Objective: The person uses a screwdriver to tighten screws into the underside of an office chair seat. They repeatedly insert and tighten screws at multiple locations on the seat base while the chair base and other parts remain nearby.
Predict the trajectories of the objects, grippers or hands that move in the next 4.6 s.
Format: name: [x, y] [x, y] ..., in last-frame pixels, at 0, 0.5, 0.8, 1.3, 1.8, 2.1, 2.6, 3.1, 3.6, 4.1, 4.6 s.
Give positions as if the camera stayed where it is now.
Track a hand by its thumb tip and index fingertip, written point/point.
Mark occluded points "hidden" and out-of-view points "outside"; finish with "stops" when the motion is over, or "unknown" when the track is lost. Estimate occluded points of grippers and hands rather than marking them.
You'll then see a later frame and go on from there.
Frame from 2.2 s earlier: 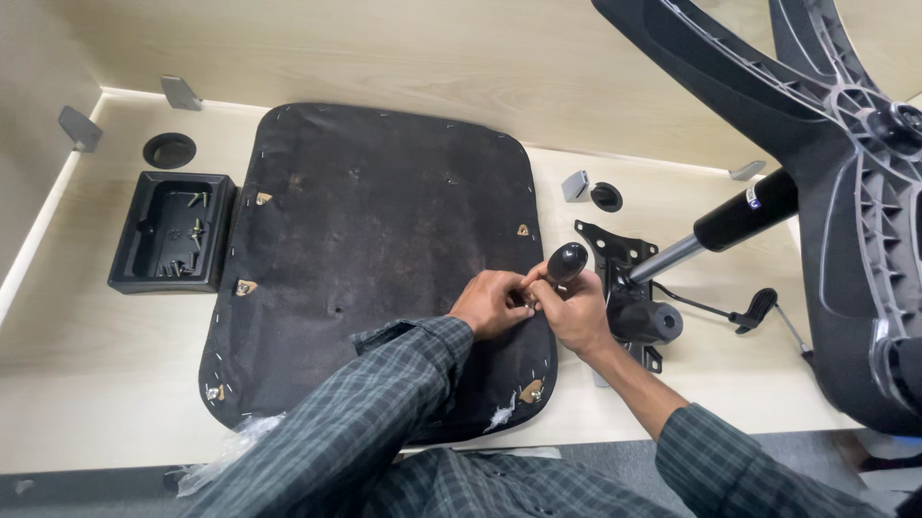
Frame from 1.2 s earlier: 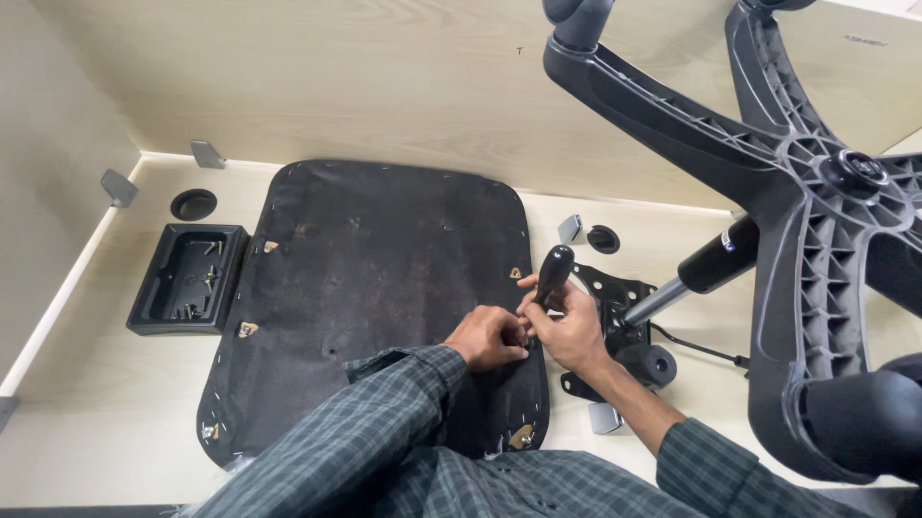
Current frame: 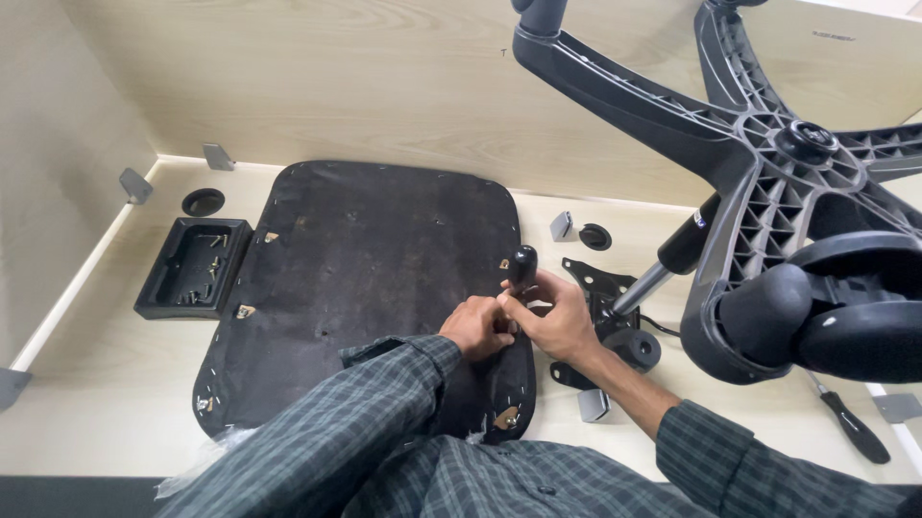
black-handled screwdriver: [520, 279] [520, 281] [518, 289] [511, 275] [547, 275] [528, 303] [534, 306] [523, 311] stops
right hand: [503, 301]/[507, 283] [504, 302]/[503, 284] [496, 304]/[513, 291] [500, 298]/[497, 277] [528, 292]/[536, 293] [513, 329]/[520, 327] [522, 331]/[521, 330] stops

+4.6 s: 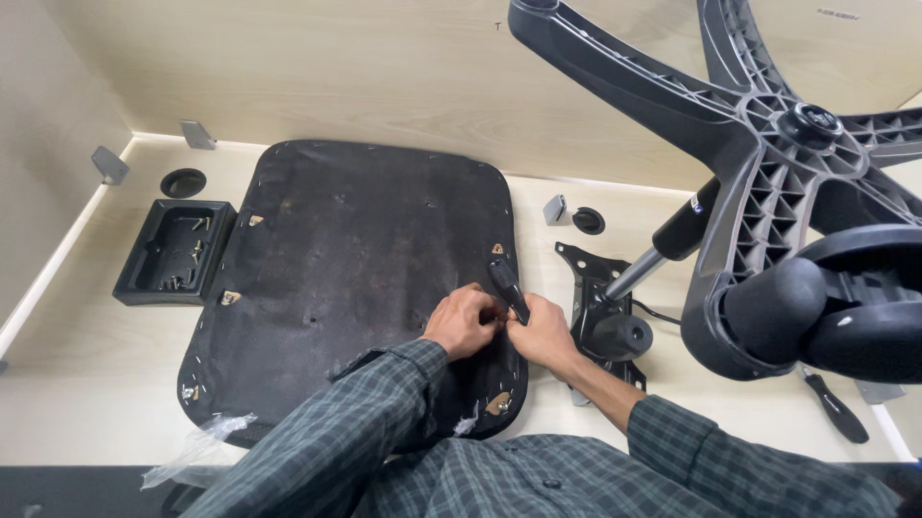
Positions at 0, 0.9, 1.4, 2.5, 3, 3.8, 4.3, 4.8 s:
black-handled screwdriver: [514, 298] [526, 294] [559, 269] [536, 267] [531, 257] [531, 257] [523, 257] [520, 257]
right hand: [515, 321]/[514, 318] [511, 317]/[516, 323] [535, 264]/[537, 281] [517, 276]/[514, 274] [507, 271]/[514, 254] [503, 275]/[513, 251] [504, 275]/[503, 257] [498, 279]/[505, 266]

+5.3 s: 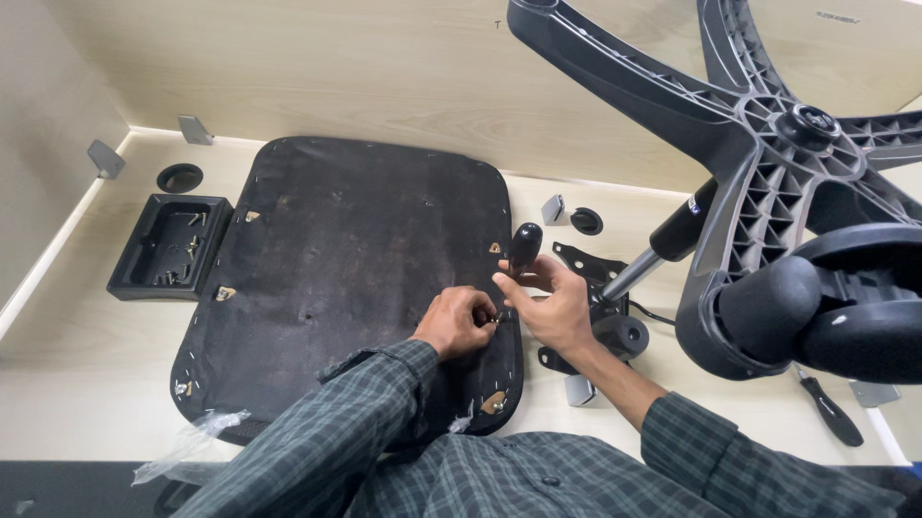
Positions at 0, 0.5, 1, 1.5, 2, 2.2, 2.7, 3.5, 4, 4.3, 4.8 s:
black-handled screwdriver: [521, 258] [506, 269] [433, 264] [313, 254] [269, 260] [260, 255] [256, 257] [337, 248] [437, 243] [443, 242] [422, 247]
small metal screw: [494, 318] [494, 322] [482, 311] [471, 301] stops
small metal screw: hidden hidden hidden hidden hidden hidden hidden [306, 225] [386, 244] [396, 245] [377, 248]
left hand: [491, 327]/[490, 315] [492, 323]/[490, 316] [439, 298]/[436, 291] [297, 258]/[294, 256] [221, 253]/[215, 246] [198, 280]/[186, 267] [202, 278]/[187, 278] [303, 227]/[304, 215] [382, 240]/[389, 236] [385, 237]/[395, 238] [371, 246]/[380, 243]
right hand: [500, 281]/[506, 267] [481, 284]/[499, 277] [429, 277]/[434, 278] [306, 269]/[306, 275] [251, 263]/[254, 268] [241, 260]/[247, 266] [242, 265]/[246, 269] [327, 244]/[328, 248] [402, 242]/[425, 245] [408, 245]/[410, 242] [388, 243]/[410, 243]

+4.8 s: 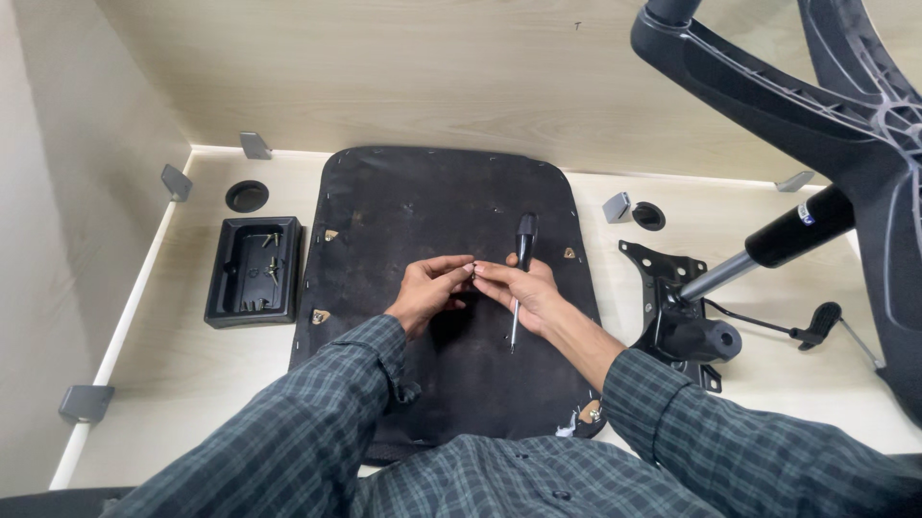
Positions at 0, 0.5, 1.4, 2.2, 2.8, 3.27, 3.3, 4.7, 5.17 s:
black-handled screwdriver: [521, 268] [478, 268] [492, 274] [494, 249] [511, 261] [516, 267] [515, 267] [512, 263] [514, 270]
small metal screw: [474, 269] [358, 254] hidden [426, 233] [459, 259] [474, 245] [474, 245] [463, 252] [471, 244]
small metal screw: hidden hidden hidden [433, 247] [457, 272] [457, 252] [457, 252] [456, 252] [464, 249]
left hand: [468, 268]/[472, 262] [347, 248]/[353, 247] [280, 306]/[264, 286] [420, 233]/[427, 228] [449, 261]/[458, 251] [442, 252]/[440, 233] [442, 250]/[439, 232] [453, 255]/[456, 248] [455, 254]/[456, 241]
right hand: [486, 264]/[509, 263] [441, 274]/[466, 273] [457, 275]/[477, 278] [463, 241]/[472, 246] [475, 260]/[498, 260] [482, 251]/[493, 256] [482, 252]/[490, 256] [475, 256]/[498, 257] [481, 250]/[472, 252]

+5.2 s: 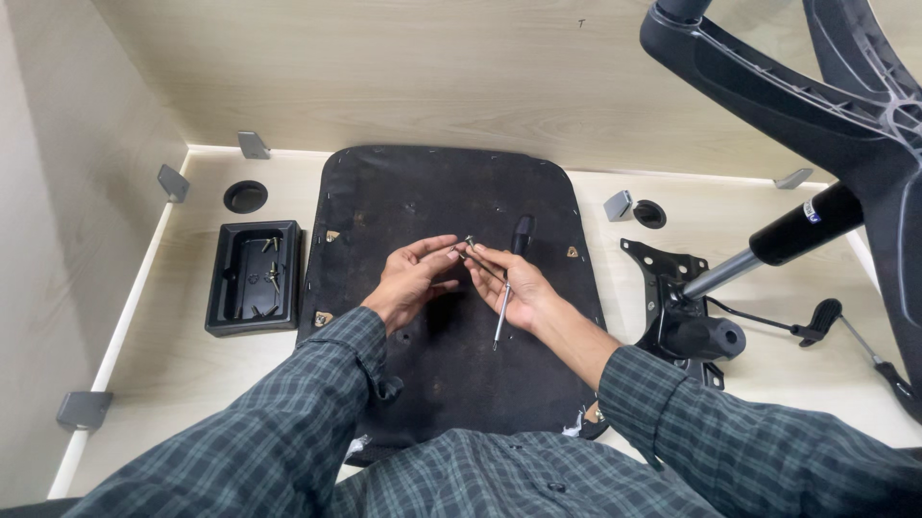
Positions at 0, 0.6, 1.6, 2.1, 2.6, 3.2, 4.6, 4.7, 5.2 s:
black-handled screwdriver: [513, 268] [509, 267] [514, 272] [525, 278] [555, 282] [592, 249] [612, 181] [613, 182] [635, 179]
small metal screw: [470, 242] [471, 249] [472, 253] [486, 254] [523, 255] [545, 249] [575, 253] [576, 253] [584, 247]
small metal screw: [462, 248] [460, 250] [280, 247] hidden hidden hidden hidden hidden hidden
left hand: [453, 252]/[454, 239] [455, 254]/[453, 236] [290, 248]/[270, 250] [337, 227]/[325, 221] [526, 261]/[522, 254] [546, 250]/[540, 252] [574, 260]/[571, 247] [575, 259]/[572, 247] [581, 252]/[580, 241]
right hand: [480, 248]/[471, 250] [479, 253]/[498, 258] [483, 255]/[481, 256] [495, 257]/[495, 259] [531, 258]/[529, 264] [577, 231]/[575, 250] [591, 175]/[596, 193] [589, 176]/[595, 194] [615, 168]/[614, 187]

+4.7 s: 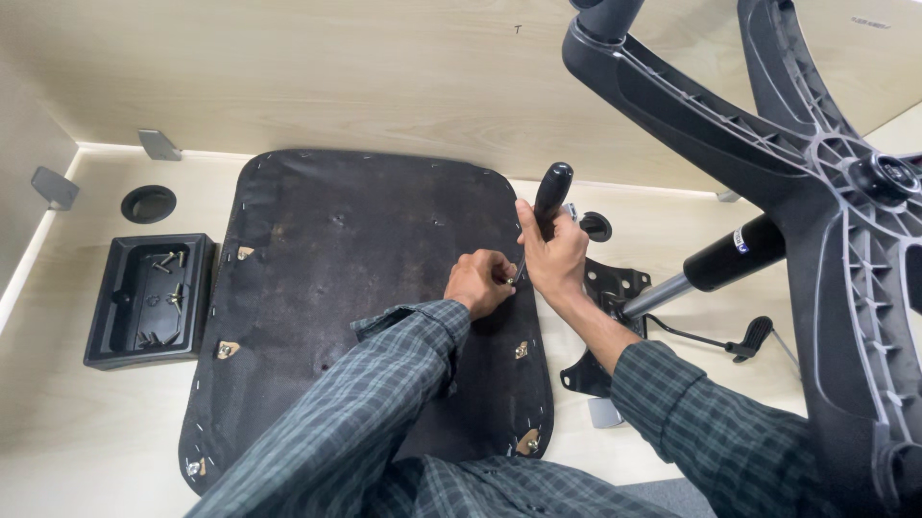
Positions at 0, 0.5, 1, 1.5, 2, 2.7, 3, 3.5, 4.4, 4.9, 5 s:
black-handled screwdriver: [545, 210] [568, 208] [569, 205] [561, 207] [564, 208] [567, 210] [563, 206] [552, 223] [580, 216] [573, 214] [568, 213]
small metal screw: [511, 281] [519, 274] [512, 262] [509, 264] [511, 264] [510, 261] [511, 261] [516, 265] [508, 258] stops
left hand: [510, 288]/[508, 274] [515, 281]/[515, 268] [510, 265]/[510, 256] [510, 268]/[509, 258] [511, 270]/[510, 259] [513, 268]/[510, 259] [512, 268]/[509, 258] [509, 266]/[513, 260] [507, 261]/[509, 250] stops
right hand: [519, 205]/[527, 222] [546, 196]/[547, 214] [550, 194]/[545, 210] [539, 199]/[540, 211] [542, 198]/[542, 210] [543, 201]/[542, 212] [537, 201]/[538, 210] [524, 227]/[533, 227] [554, 210]/[561, 212] [542, 210]/[549, 211] [541, 209]/[547, 210]

